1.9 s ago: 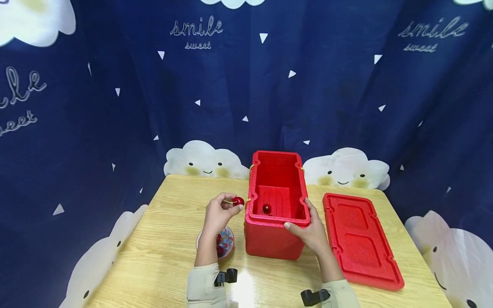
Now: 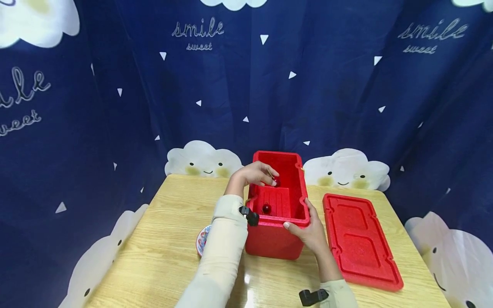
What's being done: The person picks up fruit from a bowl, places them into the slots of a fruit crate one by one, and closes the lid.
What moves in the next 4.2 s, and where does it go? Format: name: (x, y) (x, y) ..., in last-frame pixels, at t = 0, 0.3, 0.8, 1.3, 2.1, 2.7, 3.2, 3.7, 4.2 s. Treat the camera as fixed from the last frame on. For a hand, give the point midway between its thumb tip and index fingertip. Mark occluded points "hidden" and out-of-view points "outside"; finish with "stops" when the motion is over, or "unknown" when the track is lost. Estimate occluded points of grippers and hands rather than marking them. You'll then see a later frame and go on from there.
red cherry with stem: (274, 181) (279, 183) hidden hidden (273, 214) stops
left hand: (279, 180) (281, 182) (282, 182) (271, 186) (260, 192) (250, 206) (242, 215) (229, 225) (220, 231)

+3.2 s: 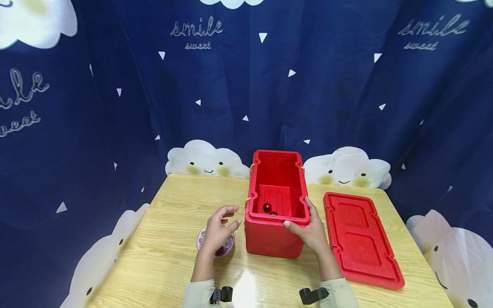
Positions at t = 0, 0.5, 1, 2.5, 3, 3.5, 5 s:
red cherry with stem: hidden (216, 234) (216, 234) (221, 235) (224, 233) (226, 232) (233, 205)
left hand: (242, 214) (229, 224) (220, 230) (228, 234) (229, 234) (229, 233) (237, 204)

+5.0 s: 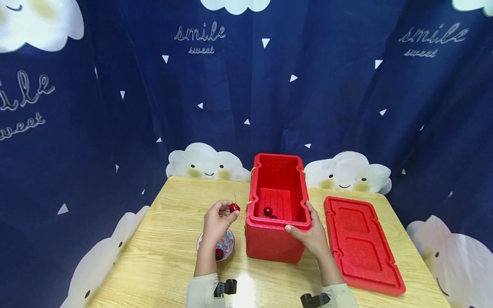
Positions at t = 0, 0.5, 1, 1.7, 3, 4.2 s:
red cherry with stem: (234, 208) (238, 198) (245, 190) (258, 186) (278, 190) hidden
left hand: (238, 207) (242, 198) (249, 191) (261, 186) (281, 189) (273, 192)

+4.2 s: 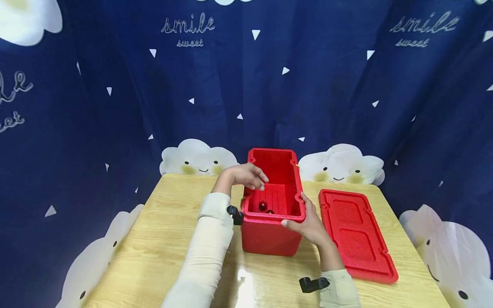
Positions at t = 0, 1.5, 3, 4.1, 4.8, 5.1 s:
dark red cherry: hidden hidden (207, 238) (218, 233) (220, 232) (219, 227)
left hand: (266, 187) (242, 205) (219, 233) (225, 234) (225, 231) (225, 228)

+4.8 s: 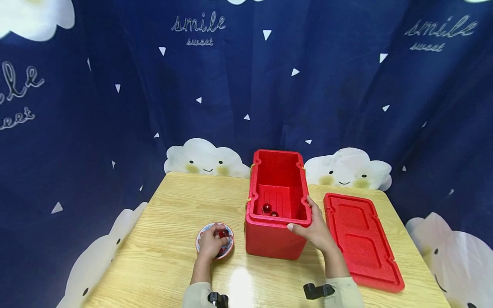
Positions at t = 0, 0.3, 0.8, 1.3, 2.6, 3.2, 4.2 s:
dark red cherry: (223, 234) (223, 229) (229, 218) (237, 209) (260, 180) (269, 174) (274, 177)
left hand: (229, 233) (229, 230) (234, 217) (242, 208) (264, 180) (271, 175) (276, 179)

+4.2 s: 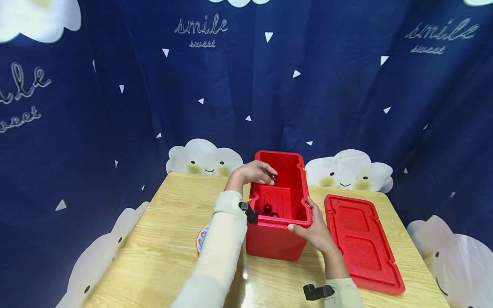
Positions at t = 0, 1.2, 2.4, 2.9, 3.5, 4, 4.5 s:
dark red cherry: (274, 178) (280, 212) stops
left hand: (277, 179) (275, 184) (250, 206) (239, 219) (228, 234) (226, 239) (228, 242)

